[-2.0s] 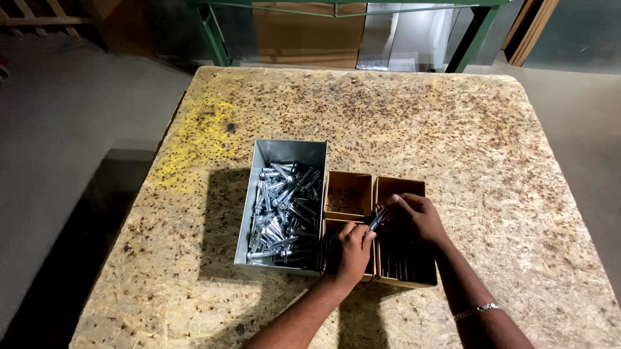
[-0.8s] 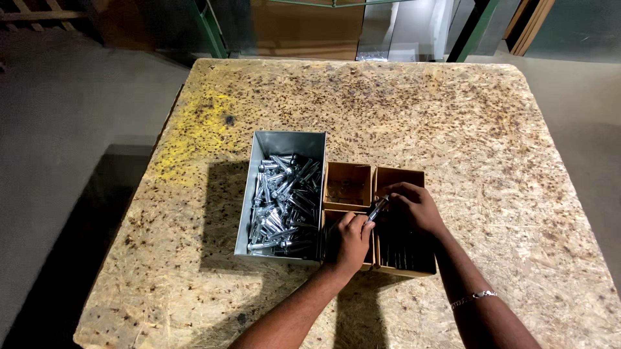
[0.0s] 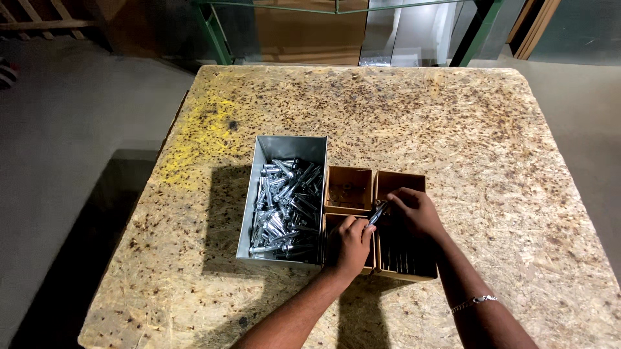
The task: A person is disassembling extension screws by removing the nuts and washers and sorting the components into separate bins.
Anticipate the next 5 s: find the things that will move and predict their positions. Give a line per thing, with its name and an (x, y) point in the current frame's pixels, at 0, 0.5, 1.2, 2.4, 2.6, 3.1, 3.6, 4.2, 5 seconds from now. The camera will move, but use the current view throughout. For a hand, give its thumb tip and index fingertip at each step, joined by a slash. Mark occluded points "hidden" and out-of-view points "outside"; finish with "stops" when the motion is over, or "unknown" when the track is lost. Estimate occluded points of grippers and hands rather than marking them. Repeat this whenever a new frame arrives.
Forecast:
silver expansion bolt: (376, 215) (377, 215) (377, 215) (378, 216) (377, 215) (377, 215) (373, 216) (373, 211) (354, 209)
left hand: (375, 226)/(368, 227) (375, 226)/(367, 227) (373, 226)/(367, 227) (374, 227)/(368, 228) (374, 227)/(368, 229) (376, 228)/(368, 229) (373, 225)/(368, 226) (368, 227)/(371, 223) (360, 225)/(362, 225)
right hand: (389, 195)/(386, 195) (387, 197)/(384, 194) (389, 197)/(385, 195) (389, 198)/(386, 195) (390, 194)/(388, 196) (387, 198)/(386, 197) (379, 204)/(379, 199) (372, 217)/(367, 211) (355, 213)/(354, 214)

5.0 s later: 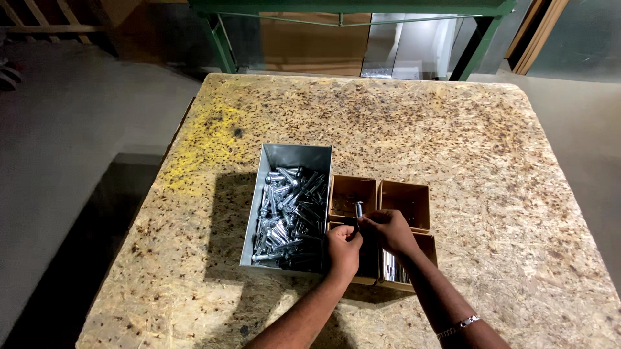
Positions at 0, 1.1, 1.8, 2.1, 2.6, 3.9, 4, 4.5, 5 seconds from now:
silver expansion bolt: (358, 217) (354, 222) (372, 236) (357, 248) hidden hidden hidden hidden hidden
metal bolt sleeve: hidden hidden (378, 214) (415, 216) (412, 240) hidden hidden hidden hidden
left hand: (364, 233)/(366, 233) (355, 240)/(362, 239) (369, 249)/(371, 248) (356, 261)/(355, 264) (337, 254)/(349, 263) (351, 256)/(349, 263) (351, 255)/(349, 264) (322, 216)/(321, 219) (288, 219)/(293, 205)
right hand: (359, 221)/(358, 222) (354, 191)/(358, 196) (383, 206)/(380, 196) (423, 198)/(421, 196) (410, 226)/(410, 221) (393, 254)/(389, 253) (395, 254)/(391, 254) (396, 254)/(393, 255) (387, 247)/(391, 249)

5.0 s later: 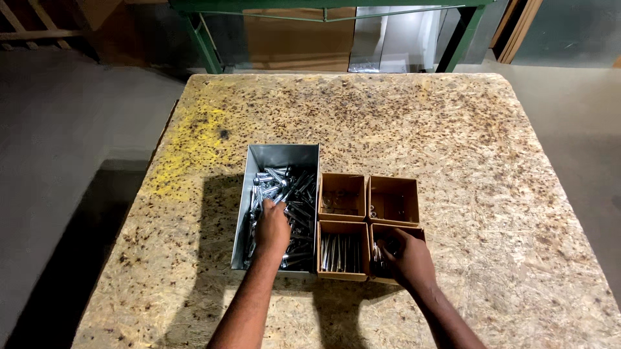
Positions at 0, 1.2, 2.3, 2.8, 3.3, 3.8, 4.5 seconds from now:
silver expansion bolt: hidden (296, 203) (375, 214) (371, 214) stops
left hand: (278, 220)/(283, 206) (295, 202)/(283, 188) (374, 233)/(375, 228) (364, 226)/(364, 226) (366, 227)/(361, 227) stops
right hand: (378, 243)/(382, 245) (371, 240)/(377, 247) (371, 226)/(368, 224) (375, 210)/(374, 211) (381, 196)/(381, 206) (384, 199)/(381, 197) (383, 202)/(382, 203)

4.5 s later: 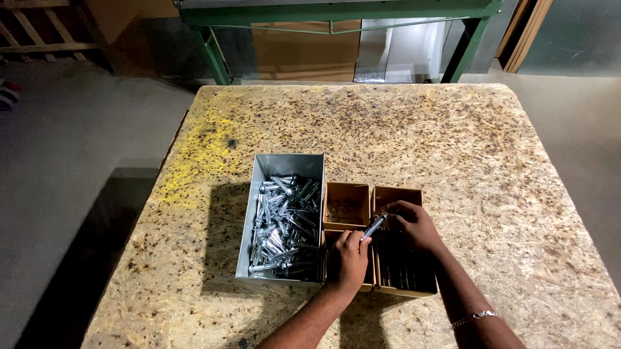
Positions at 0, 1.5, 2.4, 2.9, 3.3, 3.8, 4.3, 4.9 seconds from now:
silver expansion bolt: (374, 227) (372, 228) (372, 228) (372, 228) (373, 228) (366, 230) (331, 229) (346, 231)
left hand: (366, 238)/(364, 238) (365, 238)/(364, 240) (366, 237)/(364, 242) (366, 238)/(364, 237) (366, 237)/(364, 239) (363, 235)/(361, 233) (330, 243)/(330, 250) (344, 245)/(344, 243)
right hand: (387, 211)/(385, 213) (384, 213)/(385, 216) (388, 216)/(384, 215) (387, 207)/(388, 214) (391, 219)/(382, 210) (380, 211)/(376, 212) (358, 200)/(357, 208) (354, 222)/(356, 208)

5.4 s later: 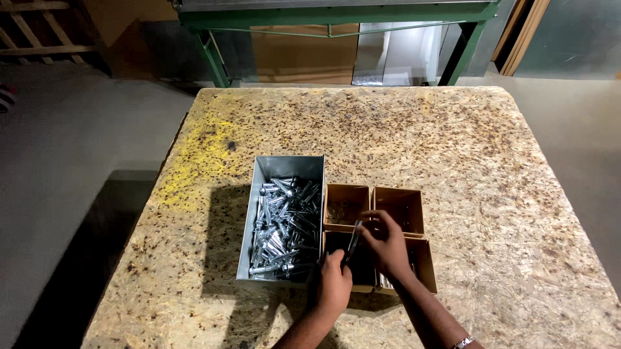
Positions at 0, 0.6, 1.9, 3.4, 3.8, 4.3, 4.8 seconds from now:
metal bolt sleeve: (354, 238) (403, 225) hidden hidden hidden hidden hidden
silver expansion bolt: hidden hidden hidden hidden hidden (306, 204) (368, 223)
left hand: (346, 262)/(349, 262) (345, 268)/(343, 266) (348, 243)/(351, 244) (283, 211)/(272, 204) (281, 212)/(273, 203) (309, 200)/(294, 187) (369, 226)/(357, 212)
right hand: (357, 227)/(361, 220) (412, 217)/(416, 214) (402, 258)/(397, 263) (394, 264)/(392, 257) (394, 266)/(391, 256) (383, 247)/(381, 243) (363, 244)/(364, 240)

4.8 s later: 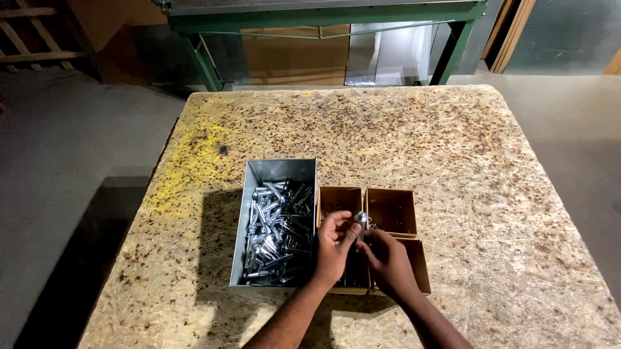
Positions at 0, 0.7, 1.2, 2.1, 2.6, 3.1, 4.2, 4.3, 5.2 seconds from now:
left hand: (360, 229)/(349, 214) (365, 241)/(372, 240) (360, 237)/(362, 230) (363, 239)/(361, 237) (362, 242)/(359, 237) stops
right hand: (355, 247)/(356, 242) (368, 240)/(362, 232) (381, 211)/(380, 215) (382, 210)/(378, 207) (380, 212)/(375, 211) (380, 208)/(379, 219) (381, 219)/(374, 212) (378, 213)/(378, 212) (380, 220)/(377, 215)

